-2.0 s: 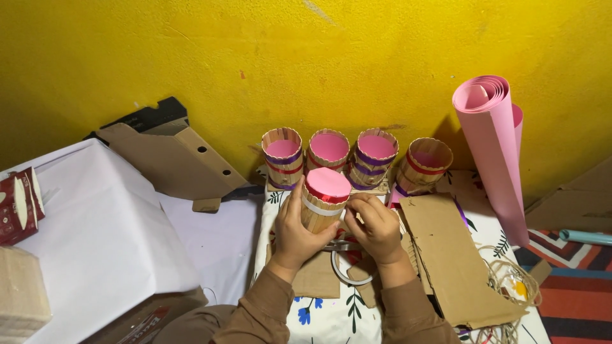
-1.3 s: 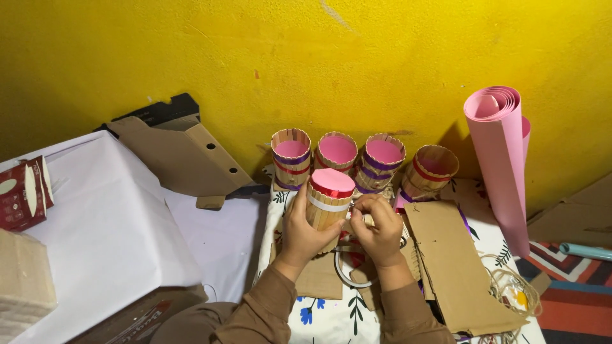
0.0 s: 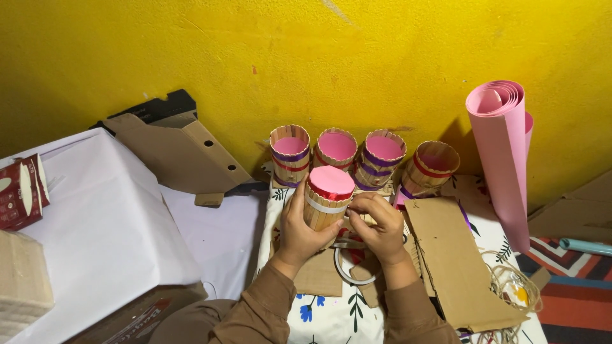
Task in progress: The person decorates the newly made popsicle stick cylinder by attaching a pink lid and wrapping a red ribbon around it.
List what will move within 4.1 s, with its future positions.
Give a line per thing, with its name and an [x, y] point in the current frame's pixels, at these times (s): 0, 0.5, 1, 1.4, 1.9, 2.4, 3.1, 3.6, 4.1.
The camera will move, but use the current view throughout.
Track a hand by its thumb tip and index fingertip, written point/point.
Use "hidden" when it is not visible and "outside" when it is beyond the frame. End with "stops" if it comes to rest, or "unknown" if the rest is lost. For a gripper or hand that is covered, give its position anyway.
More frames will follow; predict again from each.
popsicle stick cylinder with pink base and white slotted top: [327, 199] [328, 200] [326, 198] [330, 199] [327, 206] [327, 201] [342, 187] stops
white tape backing strip: [326, 208] [327, 209] [326, 205] [328, 208] [327, 205] [330, 206] [337, 191] [341, 188] [343, 188]
left hand: [341, 223]/[306, 171] [341, 226]/[309, 174] [342, 221]/[306, 172] [342, 225]/[309, 174] [343, 221]/[310, 172] [346, 224]/[313, 175] [340, 218]/[312, 180] [347, 220]/[315, 180] [352, 222]/[318, 182]
right hand: [348, 208]/[350, 208] [348, 209]/[351, 211] [350, 205]/[352, 204] [353, 205]/[352, 207] [356, 199]/[363, 196] [333, 232]/[340, 181] [351, 208]/[350, 201] [351, 204]/[353, 203] [352, 205]/[357, 210]

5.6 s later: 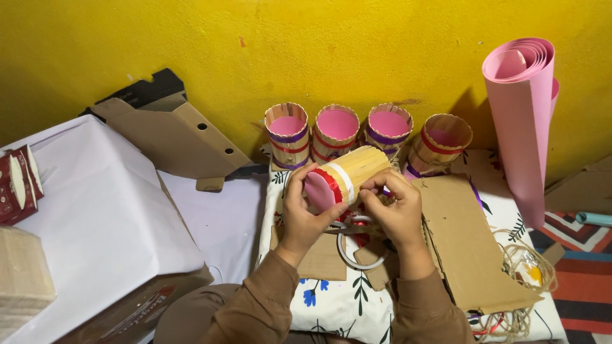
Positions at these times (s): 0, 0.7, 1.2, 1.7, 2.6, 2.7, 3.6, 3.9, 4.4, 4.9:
popsicle stick cylinder with pink base and white slotted top: [347, 178] [331, 192] [325, 190] [321, 193] [324, 202] [326, 202] [332, 207] [334, 208] [330, 202] [331, 203]
white tape backing strip: [344, 179] [331, 190] [343, 191] [344, 193] [324, 214] [326, 215] stops
left hand: [347, 207]/[314, 166] [319, 191]/[298, 157] [342, 213]/[294, 161] [342, 217]/[293, 164] [341, 218]/[306, 165] [342, 218]/[307, 164] [349, 218]/[317, 163] [347, 217]/[321, 164] [346, 216]/[313, 162] [346, 217]/[314, 162]
right hand: [361, 189]/[364, 190] [338, 222]/[342, 169] [334, 217]/[346, 172] [337, 215]/[350, 198] [350, 202]/[352, 203] [351, 200]/[353, 204] [360, 200]/[359, 208] [362, 201]/[360, 206] [357, 201]/[357, 206] [356, 204]/[356, 210]

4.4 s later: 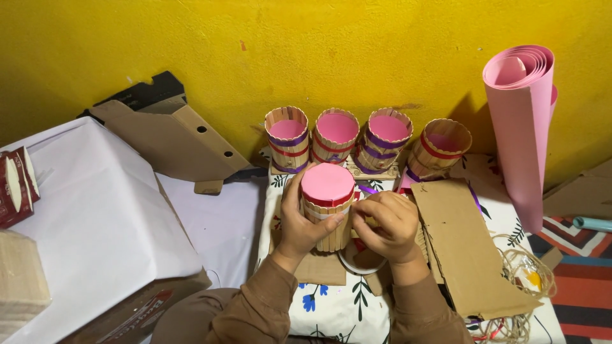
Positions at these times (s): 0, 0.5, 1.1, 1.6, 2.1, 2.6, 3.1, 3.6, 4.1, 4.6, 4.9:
popsicle stick cylinder with pink base and white slotted top: [328, 205] [329, 206] [326, 204] [328, 205] [324, 204] [327, 204] [329, 207] [315, 192] [321, 190] [325, 183] [332, 190]
white tape backing strip: [326, 216] [327, 218] [325, 215] [326, 216] [323, 213] [326, 217] [328, 216] [347, 195] [336, 199] [322, 214] [316, 227]
left hand: [344, 219]/[311, 164] [344, 221]/[312, 165] [342, 218]/[310, 164] [345, 219]/[311, 165] [342, 215]/[306, 164] [345, 220]/[310, 165] [345, 218]/[314, 165] [336, 209]/[287, 165] [337, 212]/[290, 160] [310, 186]/[289, 172] [306, 190]/[299, 171]
right hand: [355, 204]/[354, 209] [354, 207]/[354, 213] [353, 205]/[354, 207] [352, 203]/[356, 207] [355, 202]/[359, 205] [353, 199]/[354, 204] [356, 204]/[358, 209] [352, 207]/[360, 200] [344, 196]/[347, 191] [332, 228]/[333, 229] [344, 269]/[359, 229]

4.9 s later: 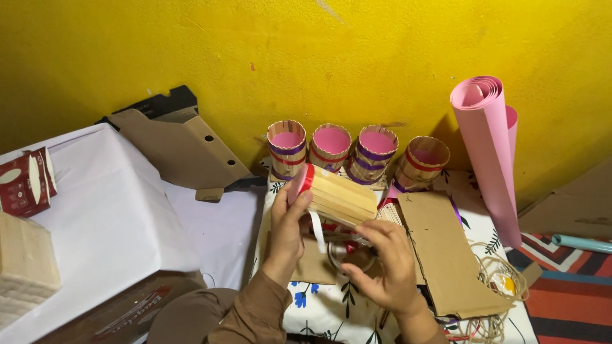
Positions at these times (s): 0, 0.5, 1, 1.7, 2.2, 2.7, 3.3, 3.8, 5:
popsicle stick cylinder with pink base and white slotted top: [333, 196] [352, 197] [365, 219] [346, 231] [371, 219] [359, 236] [346, 241] [347, 231] [333, 206]
white tape backing strip: [318, 230] [314, 197] [316, 215] [339, 186] [297, 198] hidden hidden hidden hidden
left hand: [309, 194]/[302, 178] [342, 221]/[310, 185] [313, 207]/[312, 209] [330, 180]/[330, 175] [273, 199]/[268, 201] [347, 219]/[342, 196] [334, 232]/[342, 218] [327, 227]/[323, 183] [332, 254]/[319, 193]
right hand: [344, 266]/[358, 229] [342, 236]/[373, 182] [366, 246]/[361, 199] [344, 258]/[341, 206] [363, 245]/[376, 195] [371, 271]/[365, 210] [360, 280]/[353, 219] [371, 262]/[351, 210] [329, 220]/[374, 160]

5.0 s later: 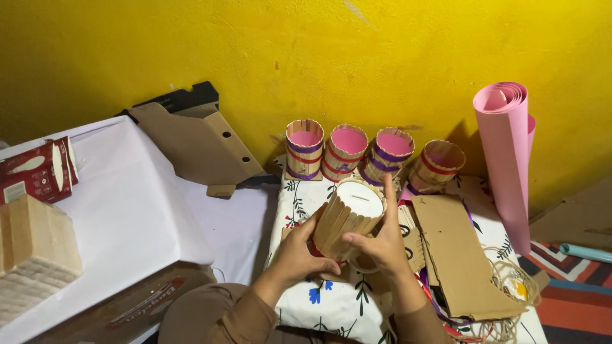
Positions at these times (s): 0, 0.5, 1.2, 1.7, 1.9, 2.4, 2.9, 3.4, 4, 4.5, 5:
popsicle stick cylinder with pink base and white slotted top: [347, 220] [348, 233] [344, 229] [344, 216] [340, 217] [332, 211] [330, 210] [333, 218] stops
black-handled scissors: [400, 239] [400, 239] [400, 239] [400, 239] [394, 231] [384, 217] [402, 203] [406, 214] [399, 206] [415, 217] [415, 217]
left hand: [346, 272]/[332, 206] [336, 294]/[312, 203] [340, 276]/[316, 204] [346, 251]/[324, 192] [346, 246]/[322, 187] [340, 238]/[311, 187] [340, 238]/[308, 188] [397, 287]/[390, 252] [391, 283]/[391, 255] [365, 316]/[365, 316] [370, 306]/[371, 303]
right hand: [345, 235]/[390, 174] [340, 254]/[396, 186] [376, 257]/[389, 196] [355, 232]/[377, 184] [362, 233]/[378, 185] [379, 217]/[380, 213] [410, 209]/[408, 205] [408, 215]/[405, 205] [403, 209]/[401, 203] [455, 273]/[457, 270] [434, 303]/[437, 289]

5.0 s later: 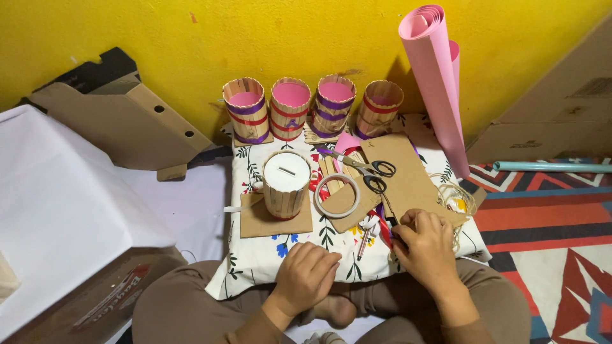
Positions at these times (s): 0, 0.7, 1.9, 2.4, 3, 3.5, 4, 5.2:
purple ribbon roll: hidden [420, 209] [417, 159] [581, 80] [393, 198] [389, 205] stops
left hand: [336, 262]/[337, 258] [363, 246]/[362, 220] [386, 156]/[387, 138] [367, 199]/[373, 204] [337, 234]/[335, 233] [329, 233]/[327, 233] [319, 245]/[318, 242] [306, 185]/[277, 151]
right hand: [396, 244]/[397, 231] [436, 203]/[429, 202] [422, 158]/[428, 121] outside [374, 196]/[381, 193] [345, 218]/[346, 212] [319, 246]/[320, 238] [329, 221]/[329, 223]

